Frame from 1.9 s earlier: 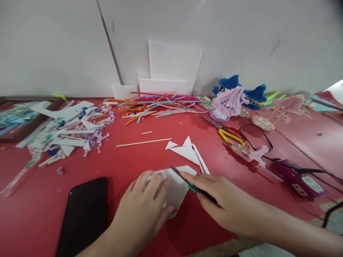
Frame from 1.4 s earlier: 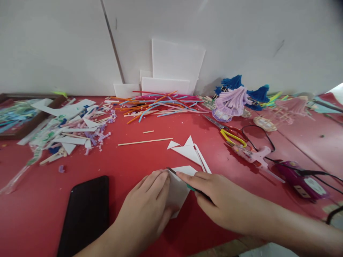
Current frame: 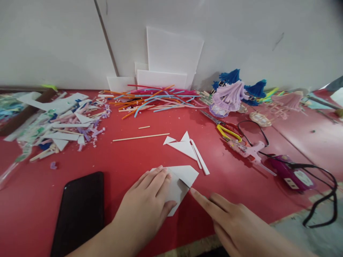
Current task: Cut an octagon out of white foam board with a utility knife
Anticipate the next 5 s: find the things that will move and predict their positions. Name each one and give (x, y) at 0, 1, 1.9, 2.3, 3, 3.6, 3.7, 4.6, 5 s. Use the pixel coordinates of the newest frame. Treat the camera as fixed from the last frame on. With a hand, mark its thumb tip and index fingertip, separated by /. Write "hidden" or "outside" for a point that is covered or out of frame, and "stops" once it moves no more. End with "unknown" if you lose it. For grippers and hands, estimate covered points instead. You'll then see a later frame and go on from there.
white foam board octagon: (167, 188) (165, 189) (163, 196) (161, 199) (156, 188) stops
green and black utility knife: (206, 202) (227, 223) (199, 166) (197, 159) (197, 175) (190, 183) (189, 182) (188, 187) (209, 212)
left hand: (170, 196)/(171, 176) (169, 198)/(169, 177) (177, 201)/(169, 175) (168, 193)/(166, 174) (157, 197)/(162, 171) (158, 192)/(161, 166) (157, 192)/(162, 166) (161, 191)/(165, 170) (163, 191)/(162, 170)
right hand: (220, 221)/(188, 191) (235, 224)/(206, 198) (190, 174)/(179, 148) (195, 162)/(183, 140) (195, 171)/(175, 150) (192, 185)/(166, 167) (192, 185)/(166, 167) (190, 189)/(168, 169) (217, 217)/(187, 188)

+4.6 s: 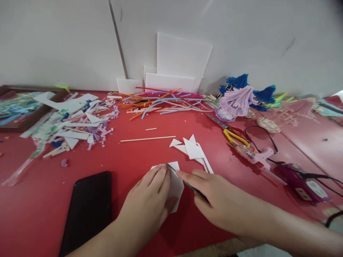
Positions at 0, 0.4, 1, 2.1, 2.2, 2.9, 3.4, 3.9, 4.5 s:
white foam board octagon: (163, 188) (163, 189) (167, 191) (167, 190) (167, 189) (167, 190) (167, 191) (163, 202) (163, 202)
green and black utility knife: (196, 191) (218, 218) (209, 204) (203, 196) (202, 196) (205, 201) (237, 224) (222, 158) (240, 163)
left hand: (167, 193)/(171, 172) (170, 194)/(169, 172) (169, 193)/(165, 173) (171, 191)/(175, 176) (170, 190)/(175, 175) (170, 193)/(175, 176) (171, 194)/(174, 175) (180, 173)/(180, 144) (190, 171)/(193, 148)
right hand: (198, 193)/(175, 172) (225, 224)/(194, 191) (207, 204)/(184, 178) (205, 201)/(181, 178) (204, 201)/(180, 176) (205, 204)/(181, 179) (234, 222)/(208, 194) (214, 151)/(206, 140) (190, 159)/(191, 147)

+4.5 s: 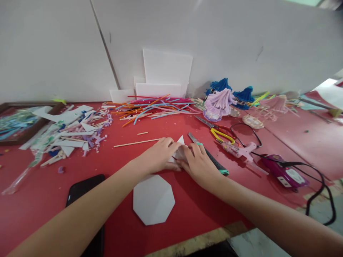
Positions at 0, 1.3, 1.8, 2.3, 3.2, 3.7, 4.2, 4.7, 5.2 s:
bunch of white foam offcuts: (180, 151) (184, 162) (205, 147) (201, 137) (154, 144) (144, 155) (142, 151) stops
white foam strip: (196, 162) (196, 162) (196, 162) (196, 162) (196, 162) (168, 163) (153, 125) (139, 138) (143, 147)
right hand: (180, 159)/(181, 148) (186, 159)/(175, 154) (198, 149)/(193, 139) (193, 138)/(189, 134) (180, 158)/(172, 146) (179, 159)/(175, 161) (152, 141)/(149, 139) (143, 150)/(142, 136) (166, 187)/(164, 189)

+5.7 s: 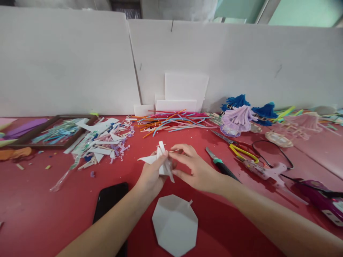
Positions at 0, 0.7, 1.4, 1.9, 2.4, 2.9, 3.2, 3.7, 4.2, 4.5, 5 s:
white foam board octagon: (175, 224) (175, 224) (175, 224) (174, 221) (188, 162) (179, 155) (180, 156) (176, 155) (180, 161) stops
bunch of white foam offcuts: (160, 162) (119, 136) stops
left hand: (167, 148)/(168, 148) (161, 144)/(153, 135) (155, 153)/(156, 152) (174, 171)/(172, 161) (178, 166)/(174, 161) (171, 159)/(167, 158) (170, 158)/(165, 154) (168, 158)/(159, 145) (169, 160)/(162, 146) (170, 162)/(164, 150) (168, 157)/(164, 155)
right hand: (176, 169)/(169, 160) (193, 199)/(190, 201) (200, 176)/(196, 166) (182, 238)/(172, 186) (191, 163)/(196, 160) (198, 157)/(195, 164) (195, 163)/(194, 169) (192, 162)/(189, 172) (193, 162)/(191, 167) (194, 165)/(193, 173) (198, 162)/(196, 175)

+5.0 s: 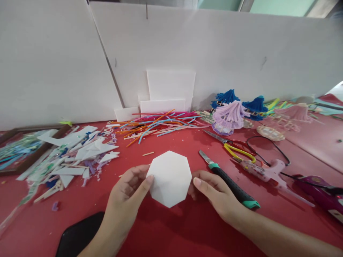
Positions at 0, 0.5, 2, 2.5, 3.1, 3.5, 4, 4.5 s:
white foam board octagon: (169, 178) (166, 205) (169, 217) stops
green and black utility knife: (228, 182) (228, 182) (203, 208) (203, 212) (201, 213) (199, 212) (199, 211) (197, 213)
left hand: (153, 175)/(150, 170) (150, 180)/(154, 177) (186, 237)/(178, 201) (184, 231)/(179, 200) (166, 224)/(180, 201) (176, 229)/(178, 198) (179, 230)/(180, 197) (183, 232)/(180, 197)
right hand: (191, 178)/(190, 193) (199, 177)/(194, 179) (201, 210)/(175, 191) (200, 213)/(174, 193) (194, 212)/(170, 192) (192, 213)/(169, 192) (193, 212)/(168, 194) (196, 215)/(170, 194)

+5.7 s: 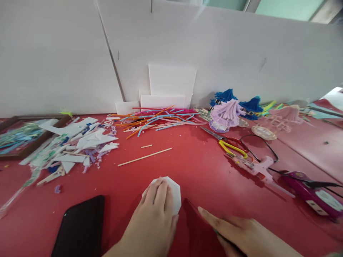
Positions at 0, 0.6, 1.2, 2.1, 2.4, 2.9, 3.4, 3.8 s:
white foam board octagon: (161, 201) (158, 212) (163, 188) (163, 190) (166, 197) (167, 199) (168, 203) (168, 206)
green and black utility knife: (220, 236) (203, 171) (208, 169) stops
left hand: (169, 212)/(171, 186) (175, 220)/(161, 185) (171, 183)/(166, 173) (172, 187)/(171, 184) (172, 191)/(172, 187) (172, 191)/(174, 183) (174, 194)/(175, 189) (173, 192)/(176, 187)
right hand: (230, 241)/(197, 212) (194, 165)/(187, 155) (175, 179)/(175, 179) (177, 182)/(182, 186) (186, 177)/(185, 185) (185, 179)/(178, 185) (187, 187)/(185, 184) (186, 187)/(183, 180)

